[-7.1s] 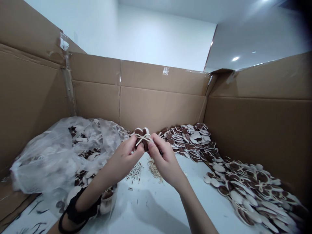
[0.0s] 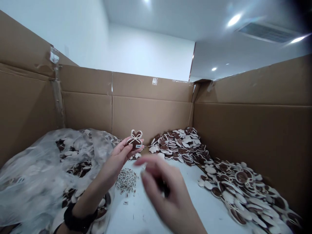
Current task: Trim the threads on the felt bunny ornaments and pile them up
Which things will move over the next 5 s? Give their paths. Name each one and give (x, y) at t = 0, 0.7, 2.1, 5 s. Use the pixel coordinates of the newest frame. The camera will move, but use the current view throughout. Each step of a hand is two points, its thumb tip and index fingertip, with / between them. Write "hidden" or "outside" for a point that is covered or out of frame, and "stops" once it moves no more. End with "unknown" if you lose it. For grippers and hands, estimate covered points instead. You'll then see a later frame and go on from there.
brown and white felt bunny ornament: (136, 140) (141, 142) (145, 147) hidden
cream string bow: (136, 138) (145, 142) hidden hidden
left hand: (133, 143)/(136, 137) (140, 149)/(141, 150) (141, 160)/(147, 161) unknown

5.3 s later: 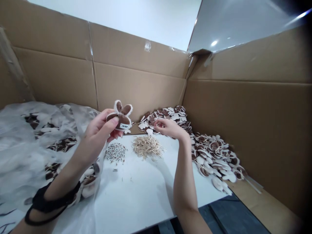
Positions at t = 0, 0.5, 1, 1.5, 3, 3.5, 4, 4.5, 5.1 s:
brown and white felt bunny ornament: (120, 116) (128, 123) (124, 121) (118, 118) (119, 136) (121, 142) (111, 137) (103, 128) (112, 131)
black thread snips: hidden hidden (140, 120) (139, 127) (138, 148) (143, 151) (137, 136) (116, 140) (125, 142)
left hand: (119, 119)/(123, 122) (127, 124)/(130, 123) (123, 121)/(127, 120) (116, 121)/(122, 124) (116, 140)/(113, 150) (117, 140)/(117, 153) (115, 125)/(116, 142) (105, 119)/(116, 126) (107, 118)/(125, 130)
right hand: (155, 128)/(155, 130) (156, 117)/(150, 113) (136, 120)/(135, 122) (124, 121)/(129, 119) (122, 140)/(135, 151) (123, 140)/(137, 156) (125, 132)/(128, 129) (116, 144)/(110, 146) (123, 142)/(118, 142)

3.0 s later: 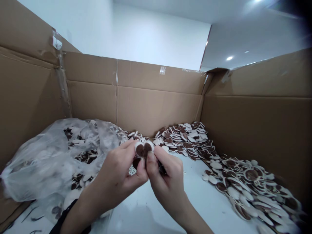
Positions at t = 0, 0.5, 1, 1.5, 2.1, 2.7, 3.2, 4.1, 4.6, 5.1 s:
brown and white felt bunny ornament: (143, 155) (146, 161) (137, 155) (131, 146) (137, 149) (135, 154) (138, 154) (138, 150) (145, 155) (192, 134)
black thread snips: (161, 168) (168, 173) (160, 157) (141, 158) (149, 162) (148, 165) (150, 163) (145, 155) (166, 159) (218, 150)
left hand: (140, 158)/(137, 167) (141, 159)/(141, 172) (142, 145)/(140, 160) (133, 138)/(141, 144) (134, 137)/(147, 149) (130, 140)/(139, 154) (131, 141)/(138, 155) (132, 138)/(143, 146) (139, 142)/(139, 155) (118, 152)/(122, 160)
right hand: (146, 159)/(159, 172) (147, 159)/(161, 177) (149, 151)/(152, 148) (141, 162)/(135, 163) (147, 161)/(144, 161) (145, 150)/(148, 157) (153, 149)/(150, 164) (149, 146)/(150, 140) (138, 159)/(149, 167) (194, 140)/(196, 148)

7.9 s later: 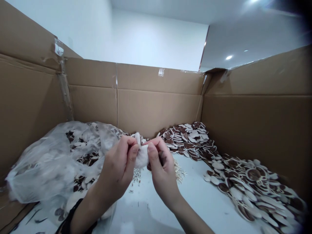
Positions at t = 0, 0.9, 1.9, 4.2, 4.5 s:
brown and white felt bunny ornament: (141, 153) (144, 152) (143, 149) (153, 153) (148, 144)
black thread snips: (160, 159) (163, 160) (162, 158) (173, 159) (164, 156)
left hand: (134, 145)/(136, 153) (140, 153)/(140, 149) (143, 155)/(139, 153) unknown
right hand: (150, 143)/(146, 154) (155, 142)/(150, 153) (151, 144)/(147, 155) (150, 150)/(146, 156) (144, 146)/(143, 148)

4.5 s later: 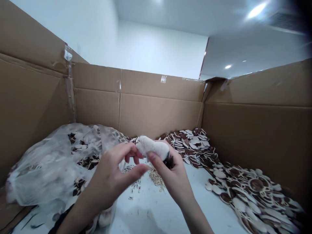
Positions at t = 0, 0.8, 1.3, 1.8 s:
brown and white felt bunny ornament: (153, 149) (153, 145) (146, 147) (148, 148)
black thread snips: (169, 161) (168, 157) (157, 162) (162, 156)
left hand: (144, 158)/(137, 163) (146, 150)/(143, 164) (138, 144)/(134, 159) (137, 145)/(138, 158)
right hand: (149, 150)/(148, 152) (156, 147)/(160, 140) (140, 156)/(143, 161) (147, 148)/(151, 157)

